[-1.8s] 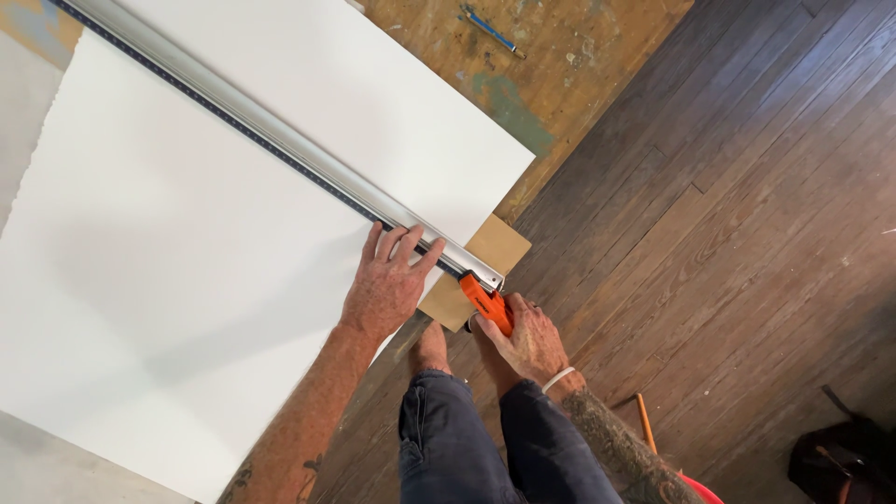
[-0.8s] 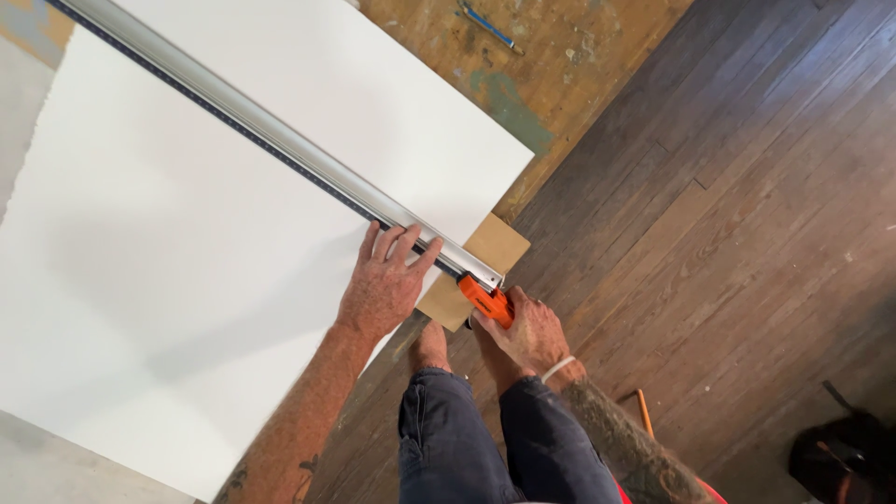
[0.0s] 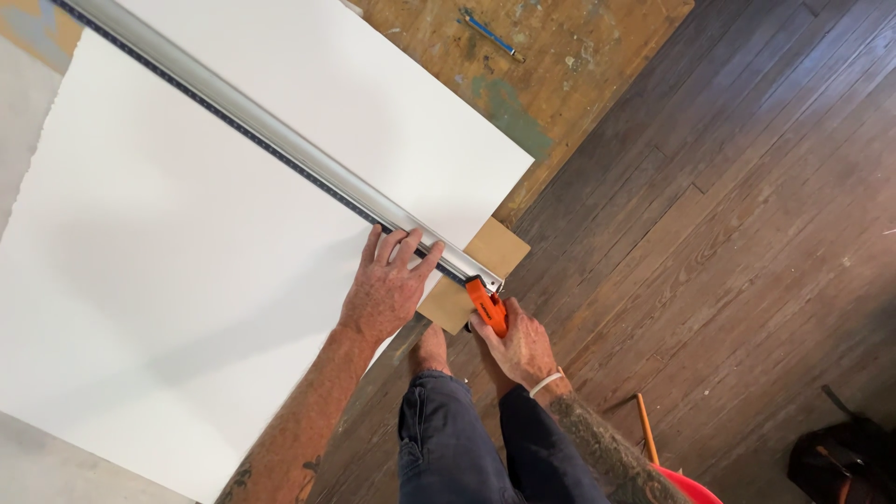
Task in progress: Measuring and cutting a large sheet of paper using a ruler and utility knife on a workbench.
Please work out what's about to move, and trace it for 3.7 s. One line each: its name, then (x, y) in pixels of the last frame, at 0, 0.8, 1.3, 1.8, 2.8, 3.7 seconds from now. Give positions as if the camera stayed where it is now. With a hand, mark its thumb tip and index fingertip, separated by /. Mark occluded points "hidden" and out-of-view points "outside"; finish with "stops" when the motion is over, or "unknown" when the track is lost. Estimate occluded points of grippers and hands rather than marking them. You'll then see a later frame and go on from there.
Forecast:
left hand: (424, 268)/(438, 247) (434, 267)/(435, 238) (415, 254)/(404, 205) (415, 251)/(405, 205) (422, 246)/(415, 202) (415, 249)/(405, 205)
right hand: (474, 320)/(496, 320) (473, 343)/(488, 323) (478, 339)/(490, 330) (481, 341)/(490, 333) (489, 338)/(499, 320) (480, 342)/(491, 314)

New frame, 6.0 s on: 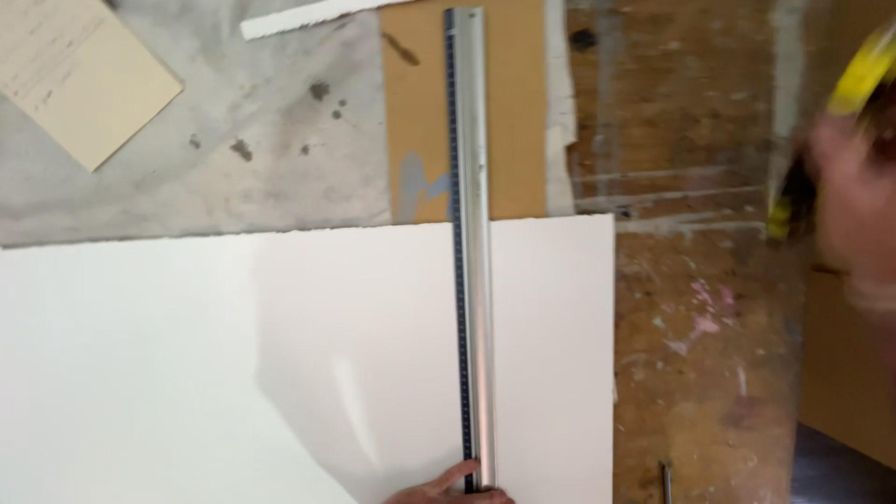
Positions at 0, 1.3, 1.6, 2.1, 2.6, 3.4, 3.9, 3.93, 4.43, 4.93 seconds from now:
yellow and black utility knife: (833, 126) outside outside outside outside outside stops
right hand: (827, 103)/(847, 121) outside outside outside outside outside stops

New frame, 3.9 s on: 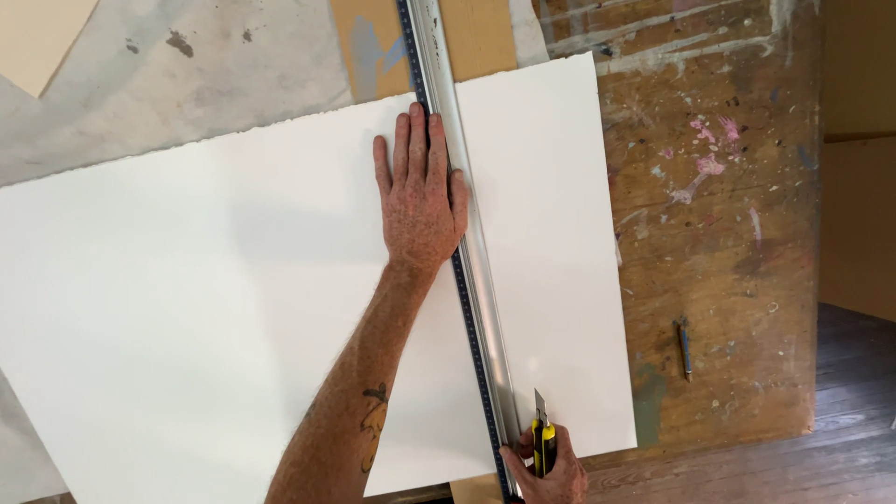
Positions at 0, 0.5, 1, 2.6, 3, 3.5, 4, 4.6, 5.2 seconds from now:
yellow and black utility knife: (543, 441) (543, 441) (544, 441) (623, 488) (510, 235) (481, 145) stops
left hand: (455, 170)/(434, 116) (450, 171)/(432, 118) (445, 173)/(430, 118) (454, 177)/(445, 149) (455, 171)/(430, 114) (451, 167)/(438, 110) stops
right hand: (504, 447)/(525, 439) (503, 447)/(525, 438) (505, 449)/(527, 438) (607, 491)/(615, 454) (501, 252)/(518, 200) (477, 166)/(487, 111) stops

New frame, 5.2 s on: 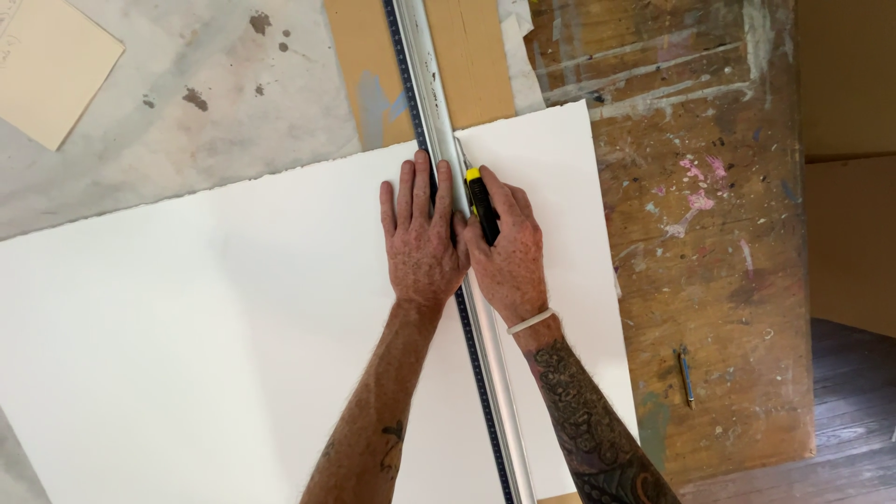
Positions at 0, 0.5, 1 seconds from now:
yellow and black utility knife: (479, 197) (477, 195) (676, 240)
right hand: (475, 216)/(484, 166) (474, 212)/(481, 163) (663, 250)/(701, 213)

